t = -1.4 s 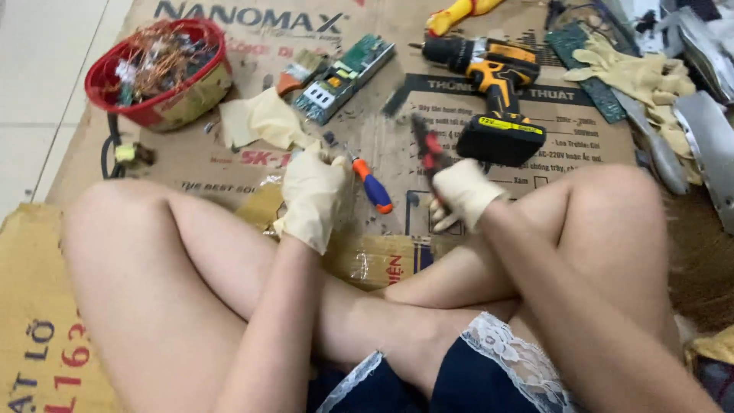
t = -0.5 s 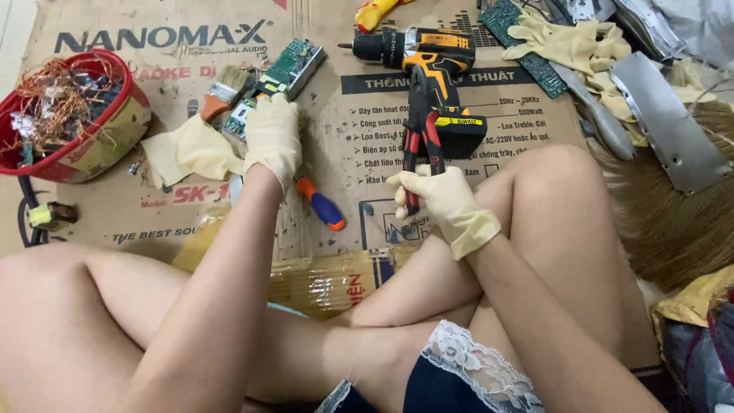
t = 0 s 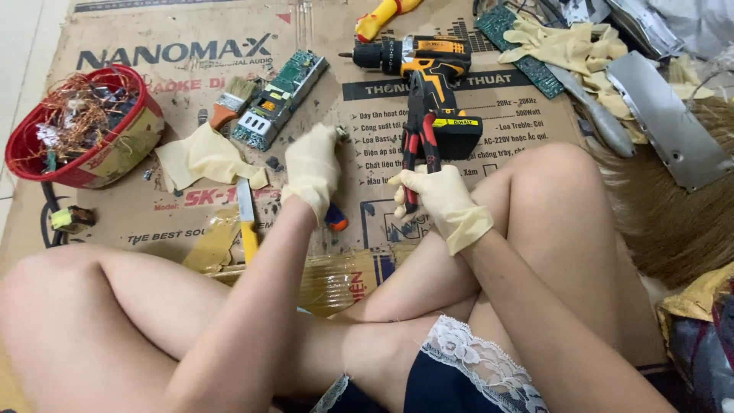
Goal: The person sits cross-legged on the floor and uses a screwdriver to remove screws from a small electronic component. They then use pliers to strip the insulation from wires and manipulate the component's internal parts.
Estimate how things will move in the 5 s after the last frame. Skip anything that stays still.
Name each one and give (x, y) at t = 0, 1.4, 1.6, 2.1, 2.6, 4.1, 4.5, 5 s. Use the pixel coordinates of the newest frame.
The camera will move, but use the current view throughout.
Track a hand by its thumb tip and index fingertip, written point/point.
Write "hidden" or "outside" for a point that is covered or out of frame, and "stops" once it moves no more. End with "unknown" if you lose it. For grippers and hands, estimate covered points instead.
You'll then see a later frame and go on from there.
red and black pliers: (420, 126) (405, 140) (396, 156) (399, 162) (401, 181) stops
small circuit board with yellow transformer: (341, 134) (299, 113) (299, 113) (320, 122) (365, 228) (372, 251) (385, 255) (380, 242)
left hand: (324, 150)/(333, 146) (313, 209)/(309, 174) (304, 176)/(309, 134) (304, 126)/(309, 126) (360, 235)/(367, 226) (362, 252)/(360, 241) (368, 261)/(366, 246) (368, 255)/(371, 239)
right hand: (398, 172)/(398, 181) (401, 177)/(399, 194) (390, 185)/(392, 198) (398, 175)/(406, 183) (382, 236)/(383, 217) (387, 259)/(391, 240) (397, 244)/(398, 233) (420, 228)/(410, 219)

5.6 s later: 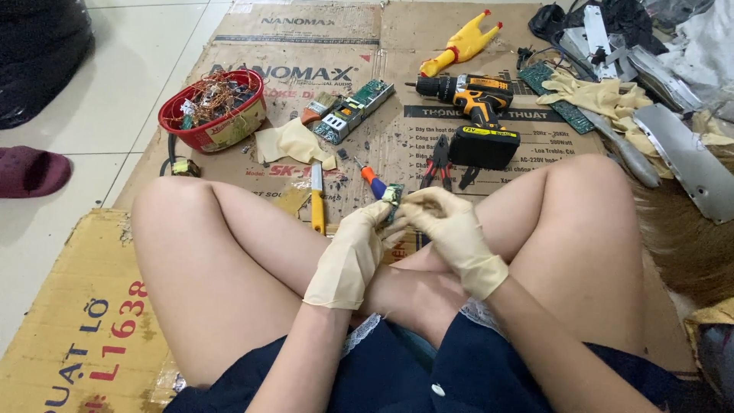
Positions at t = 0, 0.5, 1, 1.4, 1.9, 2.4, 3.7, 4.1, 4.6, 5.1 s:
small circuit board with yellow transformer: (391, 197) (399, 200) (402, 203) (414, 203) (389, 198) (400, 211) (388, 186) (376, 185) (380, 175) (376, 175)
orange and blue screwdriver: (374, 182) (374, 182) (374, 182) (374, 182) (374, 182) (374, 182) (374, 182) (374, 182) (394, 186) (392, 163)
left hand: (387, 201)/(384, 200) (399, 211)/(393, 206) (395, 206)/(390, 208) (395, 204)/(391, 207) (389, 206)/(390, 209) (399, 206)/(399, 205) (384, 189)/(380, 188) (378, 186)/(375, 184) (381, 185)/(379, 182) (375, 182)/(373, 177)
right hand: (394, 211)/(401, 200) (405, 217)/(410, 211) (406, 219)/(405, 219) (413, 221)/(419, 224) (394, 210)/(397, 198) (397, 205)/(399, 206) (428, 162)/(418, 172) (434, 199)/(452, 222) (427, 150)/(420, 173) (408, 139)/(399, 178)

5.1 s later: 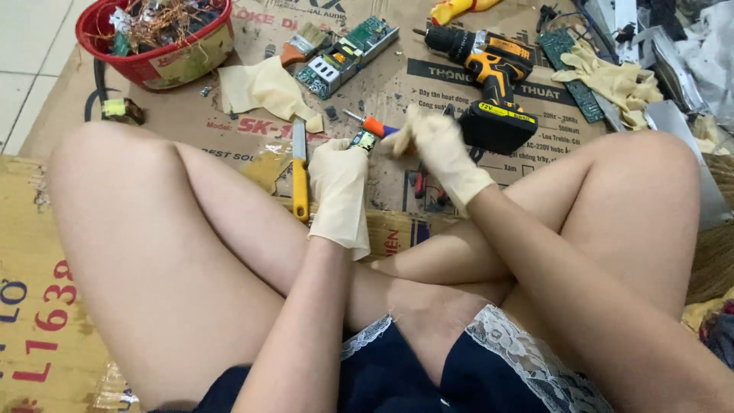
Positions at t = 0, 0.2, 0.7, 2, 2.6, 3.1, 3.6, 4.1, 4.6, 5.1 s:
small circuit board with yellow transformer: (364, 141) (360, 141) (373, 155) (396, 163) (389, 169) (385, 175) (383, 183) (385, 179) (386, 176) (401, 157)
left hand: (361, 149)/(358, 142) (356, 152)/(354, 143) (371, 160)/(370, 155) (386, 153)/(388, 173) (379, 166)/(374, 175) (376, 161)/(368, 162) (375, 166)/(363, 160) (379, 169)/(362, 154) (380, 168)/(359, 144) (384, 155)/(374, 129)
right hand: (411, 104)/(393, 151) (374, 155)/(385, 203) (385, 170)/(376, 149) (408, 158)/(404, 148) (405, 160)/(400, 154) (400, 163)/(396, 152) (389, 170)/(383, 154) (392, 166)/(385, 155) (394, 167)/(393, 162) (399, 165)/(405, 154)

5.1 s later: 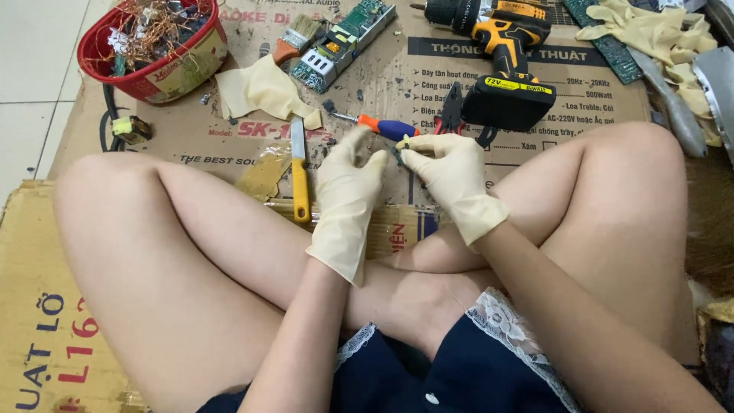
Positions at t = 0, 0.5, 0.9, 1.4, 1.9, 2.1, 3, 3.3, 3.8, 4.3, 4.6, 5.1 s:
small circuit board with yellow transformer: (401, 149) (403, 169) (405, 157) (404, 142) (393, 148) (398, 146) (404, 147) (407, 145) (420, 146) (421, 149) (417, 153) (416, 164)
left hand: (380, 151)/(368, 123) (402, 153)/(394, 155) (398, 145)/(391, 143) (403, 141)/(398, 141) (383, 145)/(397, 168) (409, 149)/(406, 178) (407, 157)/(406, 182) (403, 156)/(410, 183) (413, 155)/(412, 180) (416, 159)/(416, 180) (420, 162)/(420, 181) (420, 166)/(422, 186)
right hand: (400, 158)/(405, 145) (402, 170)/(401, 163) (402, 158)/(403, 155) (400, 147)/(402, 145) (395, 153)/(394, 144) (403, 149)/(398, 149) (408, 157)/(405, 156) (408, 153)/(406, 155) (410, 148)/(412, 153) (421, 144)/(416, 152) stops

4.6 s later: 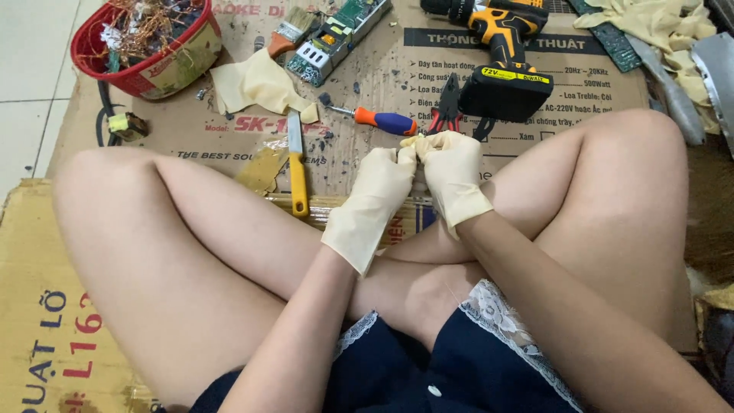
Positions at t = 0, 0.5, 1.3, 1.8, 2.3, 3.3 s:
small circuit board with yellow transformer: (417, 143) (417, 154) (429, 146) (401, 157) (377, 142) (381, 142)
strip of yellow tape: hidden hidden (443, 134) (494, 115) (494, 118) (494, 125)
left hand: (420, 153)/(420, 172) (420, 156)/(423, 177) (425, 153)/(434, 158) (393, 170)/(404, 166) (370, 151)/(375, 142) (381, 154)/(386, 157)
right hand: (423, 131)/(418, 139) (418, 131)/(416, 141) (445, 125)/(444, 124) (504, 117)/(489, 116) (425, 136)/(437, 93) (387, 164)/(399, 145)

